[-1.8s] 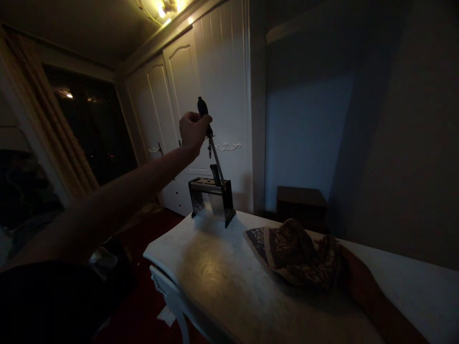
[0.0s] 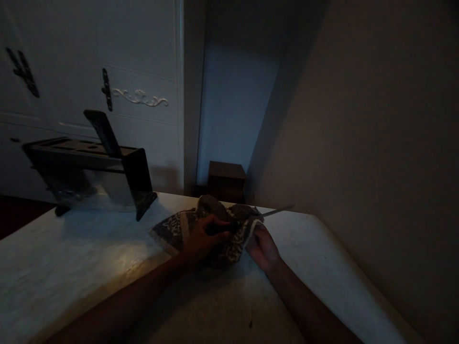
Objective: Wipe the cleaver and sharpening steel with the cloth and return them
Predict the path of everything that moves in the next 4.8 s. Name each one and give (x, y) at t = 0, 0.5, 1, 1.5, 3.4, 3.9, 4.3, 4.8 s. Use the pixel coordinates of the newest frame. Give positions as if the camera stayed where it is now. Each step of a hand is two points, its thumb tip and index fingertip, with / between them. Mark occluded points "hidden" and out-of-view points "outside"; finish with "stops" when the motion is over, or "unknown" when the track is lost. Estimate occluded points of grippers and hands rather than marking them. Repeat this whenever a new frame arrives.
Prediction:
sharpening steel with black handle: (256, 217) (258, 221) (256, 221) (241, 222) (231, 223) (235, 223) (239, 221) (243, 213)
brown patterned cloth: (214, 232) (210, 231) (214, 233) (230, 230) (239, 230) (240, 229) (237, 231) (233, 234)
left hand: (231, 233)/(226, 227) (235, 240)/(231, 236) (234, 230)/(230, 239) (218, 228)/(214, 225) (209, 211)/(210, 220) (220, 225)/(219, 223) stops
right hand: (247, 226)/(248, 221) (242, 233)/(247, 223) (246, 229)/(252, 219) (258, 221)/(261, 214) (263, 217)/(266, 212) (266, 215)/(267, 211) unknown

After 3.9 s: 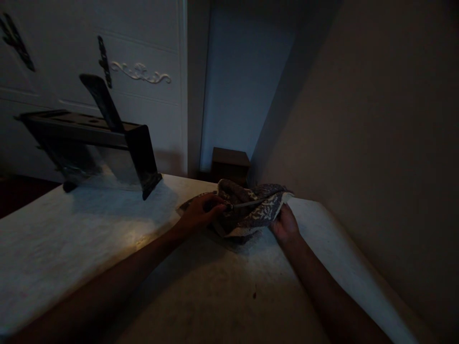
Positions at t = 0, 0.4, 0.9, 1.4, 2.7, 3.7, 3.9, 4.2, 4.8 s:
sharpening steel with black handle: (240, 204) (245, 203) (249, 195) (261, 204) (264, 207) (270, 234) (271, 234) (271, 229) (269, 212)
brown patterned cloth: (244, 211) (241, 213) (238, 215) (228, 225) (225, 229) stops
left hand: (226, 205)/(224, 204) (226, 205)/(226, 203) (228, 207)/(226, 205) (233, 220)/(234, 211) (230, 211)/(231, 215) (233, 221)/(229, 226) (233, 221)/(229, 225) (232, 221)/(230, 221) (233, 221)/(232, 214)

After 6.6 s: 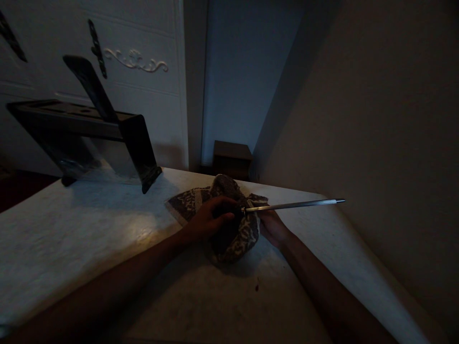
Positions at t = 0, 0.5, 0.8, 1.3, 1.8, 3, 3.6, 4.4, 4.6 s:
sharpening steel with black handle: (273, 207) (269, 203) (270, 203) (269, 204) (269, 203) (263, 197) (261, 199) (257, 200) (251, 198)
brown patterned cloth: (228, 223) (228, 222) (228, 222) (228, 222) (228, 221) (227, 220) (227, 216) (228, 210) (230, 207)
left hand: (233, 215)/(236, 205) (232, 214)/(234, 205) (233, 214)/(233, 205) (233, 213)/(233, 205) (233, 213)/(233, 205) (231, 208)/(231, 203) (229, 209)/(230, 203) (226, 207)/(229, 202) (218, 202)/(223, 196)
right hand: (247, 211)/(247, 208) (246, 212)/(246, 203) (246, 212)/(246, 203) (246, 213)/(246, 204) (246, 212)/(246, 204) (250, 206)/(249, 200) (246, 211)/(248, 199) (258, 200)/(259, 196) (264, 195)/(262, 192)

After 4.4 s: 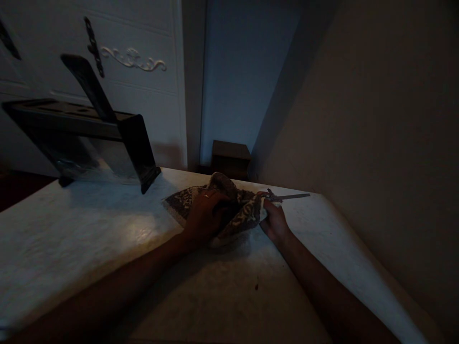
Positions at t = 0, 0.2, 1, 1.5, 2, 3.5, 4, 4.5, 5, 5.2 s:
sharpening steel with black handle: (257, 200) (250, 198) (241, 192) (237, 189) (265, 202) (268, 203) (270, 208) (266, 202) stops
brown patterned cloth: (228, 210) (230, 207) (248, 206) (250, 205) (231, 206) (229, 208) stops
left hand: (226, 206)/(229, 202) (217, 202)/(223, 196) (218, 187)/(212, 186) (213, 182)/(207, 182) (229, 210)/(232, 201) (231, 200)/(225, 207) (226, 191)/(217, 213) (233, 205)/(226, 201) (230, 207)/(229, 202) (227, 203)/(227, 202)
right hand: (258, 199)/(258, 196) (263, 195)/(262, 192) (288, 187)/(284, 187) (288, 189)/(284, 187) (251, 205)/(250, 196) (251, 207)/(253, 189) (248, 212)/(249, 193) (251, 206)/(252, 192) (249, 207)/(251, 193) (247, 207)/(250, 194)

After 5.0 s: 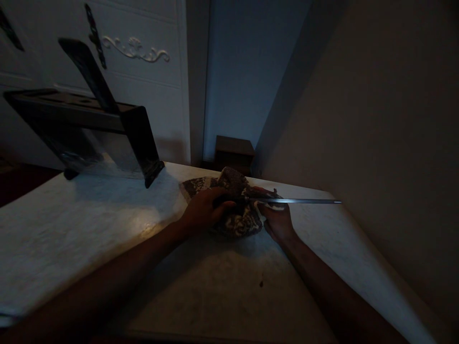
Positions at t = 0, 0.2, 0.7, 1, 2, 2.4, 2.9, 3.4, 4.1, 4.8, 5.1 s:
sharpening steel with black handle: (274, 201) (274, 200) (258, 169) (271, 180) (280, 199) (289, 223) (283, 216) (281, 199) (285, 200) (275, 178) (283, 178)
brown patterned cloth: (232, 204) (232, 203) (234, 205) (234, 205) (234, 205) (233, 214) (232, 212) (234, 209) (234, 204) (233, 201) (226, 199)
left hand: (235, 203)/(234, 197) (232, 199)/(231, 198) (230, 187)/(221, 200) (233, 193)/(230, 202) (238, 200)/(228, 216) (240, 207)/(229, 227) (238, 205)/(232, 225) (239, 202)/(234, 216) (238, 211)/(234, 205) (238, 204)/(235, 199) (242, 207)/(243, 197)
right hand: (254, 203)/(256, 189) (253, 204)/(255, 190) (254, 201)/(251, 191) (254, 201)/(252, 195) (257, 202)/(255, 194) (257, 210)/(247, 201) (257, 207)/(253, 199) (259, 202)/(254, 195) (255, 202)/(251, 197) (244, 213)/(244, 205) (242, 205)/(241, 197)

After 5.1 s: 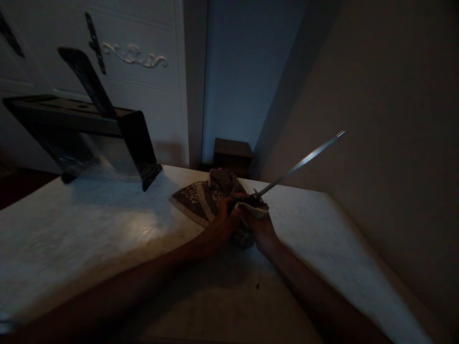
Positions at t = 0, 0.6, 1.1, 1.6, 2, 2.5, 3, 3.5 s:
sharpening steel with black handle: (278, 180) (279, 191) (275, 184) (296, 196) (277, 180) (270, 186) (264, 189) (266, 184)
brown patterned cloth: (222, 201) (235, 199) (226, 196) (215, 195) (214, 194) (216, 194) (219, 195) (220, 203)
left hand: (238, 209)/(240, 199) (248, 216)/(244, 205) (243, 215)/(247, 211) (239, 216)/(239, 202) (239, 214)/(241, 208) (243, 217)/(234, 207) (241, 205)/(238, 217) (233, 194)/(234, 217)
right hand: (238, 206)/(238, 199) (270, 192)/(269, 194) (263, 192)/(255, 193) (244, 205)/(240, 198) (245, 200)/(239, 196) (251, 196)/(246, 194) (255, 194)/(249, 192) (254, 197)/(251, 194)

